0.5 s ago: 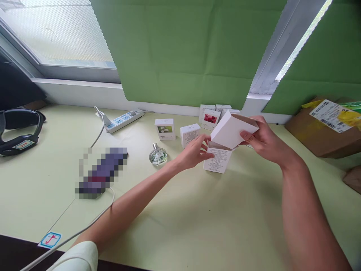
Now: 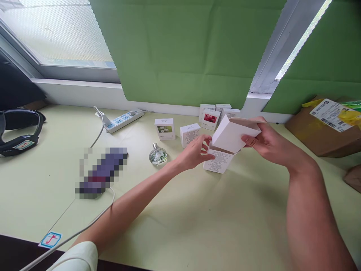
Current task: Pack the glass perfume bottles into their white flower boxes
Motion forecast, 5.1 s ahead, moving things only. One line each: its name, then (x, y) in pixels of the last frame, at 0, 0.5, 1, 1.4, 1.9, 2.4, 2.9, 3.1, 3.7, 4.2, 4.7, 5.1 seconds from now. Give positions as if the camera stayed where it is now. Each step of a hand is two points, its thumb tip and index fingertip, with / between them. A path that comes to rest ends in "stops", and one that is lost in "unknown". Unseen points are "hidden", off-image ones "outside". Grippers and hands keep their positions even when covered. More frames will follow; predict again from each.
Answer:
white cardboard inner liner: (234, 134) (228, 141) (225, 145) (225, 146) (224, 149) hidden hidden hidden hidden hidden hidden hidden
white perfume box with printed text: (219, 160) (219, 162) (219, 163) (220, 160) (221, 162) (218, 158) (215, 158) (213, 156) (212, 152) (212, 151) (214, 154) (211, 156)
left hand: (215, 157)/(212, 143) (215, 160)/(215, 145) (215, 161)/(214, 146) (216, 159)/(217, 146) (217, 152)/(217, 147) (215, 147)/(216, 142) (210, 143)/(210, 140) (210, 146)/(209, 140) (211, 143)/(207, 138) (210, 144)/(208, 137) (210, 142)/(207, 142) (211, 143)/(201, 143)
right hand: (243, 137)/(239, 124) (232, 141)/(231, 131) (231, 151)/(229, 142) (232, 147)/(231, 146) (227, 150)/(226, 145) (226, 143)/(224, 142) (229, 147)/(217, 144) (226, 150)/(215, 142) (216, 148)/(212, 145) (215, 149)/(213, 146) (227, 149)/(217, 141) (220, 154)/(211, 148)

